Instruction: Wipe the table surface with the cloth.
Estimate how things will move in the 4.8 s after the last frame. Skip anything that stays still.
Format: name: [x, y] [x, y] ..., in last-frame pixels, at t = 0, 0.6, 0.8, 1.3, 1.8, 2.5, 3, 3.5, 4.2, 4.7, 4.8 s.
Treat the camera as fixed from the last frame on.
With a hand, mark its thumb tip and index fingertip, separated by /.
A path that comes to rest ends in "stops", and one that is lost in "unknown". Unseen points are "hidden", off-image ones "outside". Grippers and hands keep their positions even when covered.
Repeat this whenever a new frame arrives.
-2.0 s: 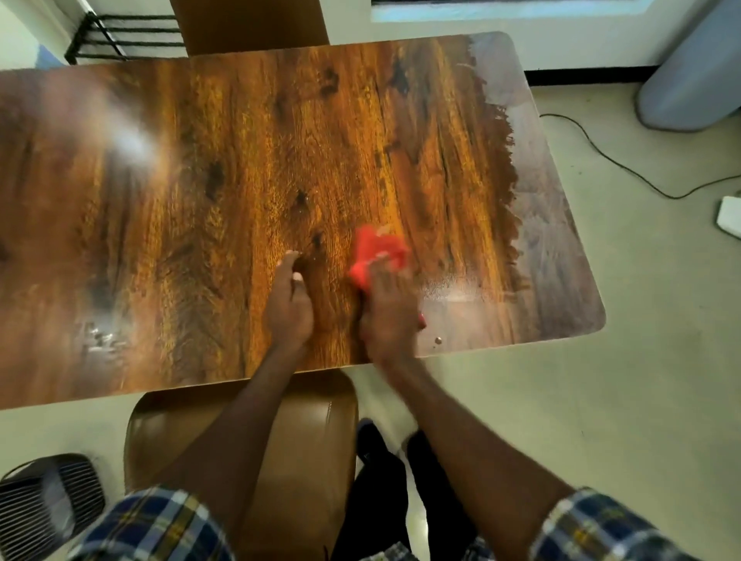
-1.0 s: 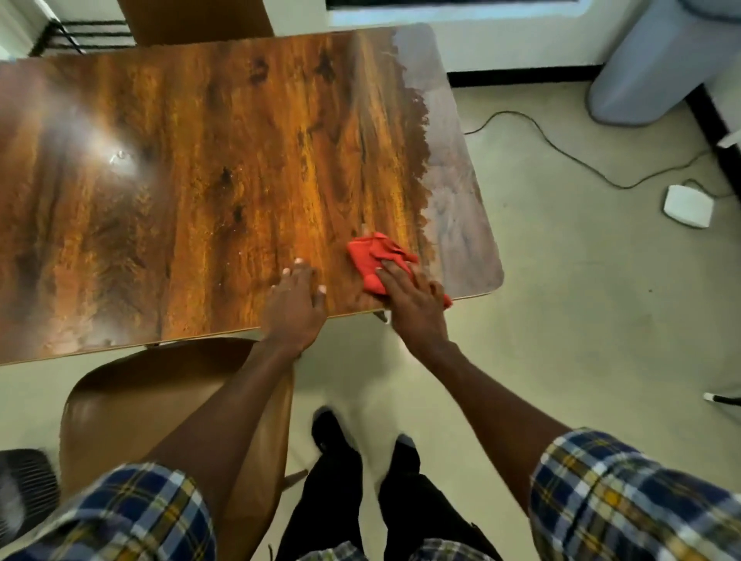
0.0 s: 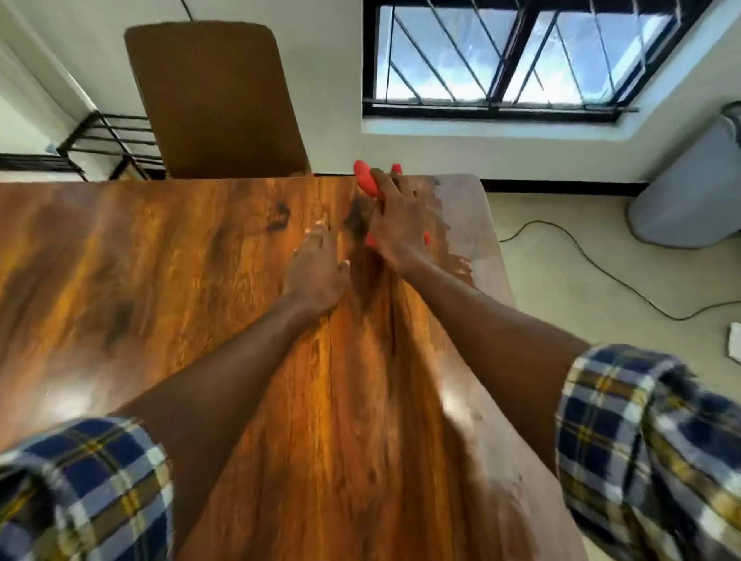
red cloth: [382, 197] [462, 179] [508, 178] [495, 205] [412, 234] [433, 278] [548, 293] [560, 343] [568, 401] [459, 454] [537, 439]
left hand: [344, 264]/[330, 233] [374, 247]/[350, 214] [374, 246]/[350, 214] [374, 247]/[350, 216] [376, 246]/[351, 215] [398, 326]/[382, 299] [418, 343]/[402, 321] [410, 392]/[396, 369] [400, 399]/[396, 367] [402, 515]/[390, 464] [398, 512]/[390, 465]
right hand: [373, 199]/[377, 171] [453, 192]/[462, 169] [497, 179]/[512, 173] [478, 223]/[483, 198] [393, 266]/[391, 232] [410, 312]/[411, 276] [526, 322]/[535, 288] [549, 363]/[541, 339] [566, 433]/[552, 392] [439, 502]/[438, 449] [511, 481]/[511, 431]

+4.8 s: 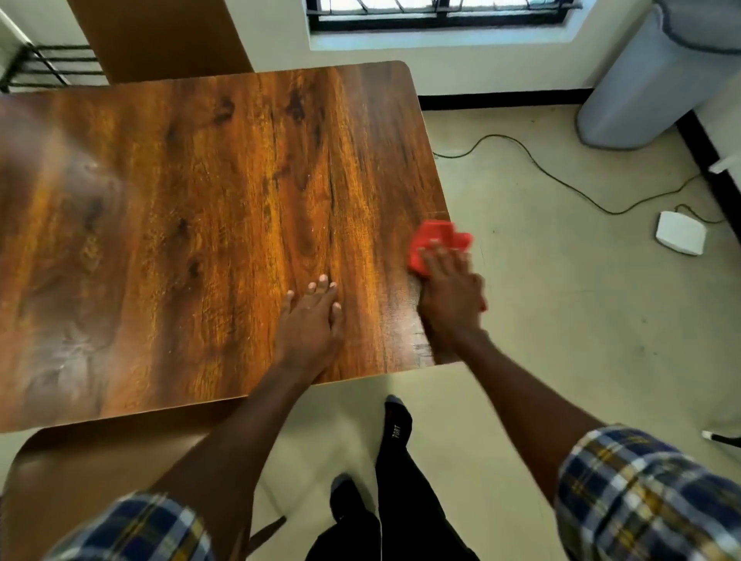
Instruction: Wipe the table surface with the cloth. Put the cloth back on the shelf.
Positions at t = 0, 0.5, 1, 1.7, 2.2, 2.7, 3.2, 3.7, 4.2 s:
red cloth: [440, 251] [384, 328] [529, 347] [499, 333] [500, 344] [407, 226] [539, 313] [410, 294] [273, 537]
left hand: [334, 305]/[330, 283] [347, 333]/[341, 305] [350, 334]/[342, 306] [351, 323]/[344, 319] [354, 327]/[343, 332] [359, 251]/[346, 224] [361, 257]/[348, 227] [366, 262]/[393, 280] [255, 531]/[266, 460]
right hand: [422, 283]/[423, 251] [379, 376]/[367, 338] [539, 362]/[525, 341] [512, 335]/[508, 304] [519, 330]/[497, 318] [394, 251]/[392, 219] [539, 292]/[531, 307] [409, 287]/[415, 249] [311, 509]/[293, 476]

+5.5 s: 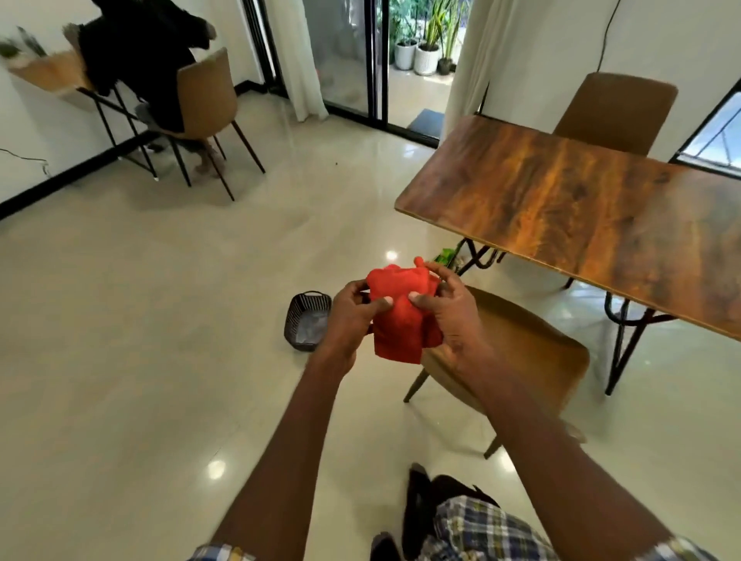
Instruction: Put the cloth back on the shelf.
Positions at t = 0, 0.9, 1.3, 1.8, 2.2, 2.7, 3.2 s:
red cloth: [403, 310] [295, 270] [274, 207] [317, 130] [366, 72] [431, 50] [487, 60]
left hand: [390, 299]/[378, 284] [290, 272]/[293, 257] [269, 208]/[275, 196] [309, 119]/[311, 129] [366, 64]/[370, 68] [430, 44]/[435, 46] [484, 53]/[488, 55]
right hand: [406, 295]/[421, 262] [307, 275]/[303, 254] [277, 205]/[284, 192] [319, 130]/[326, 115] [369, 70]/[379, 58] [432, 54]/[443, 44] [487, 67]/[495, 59]

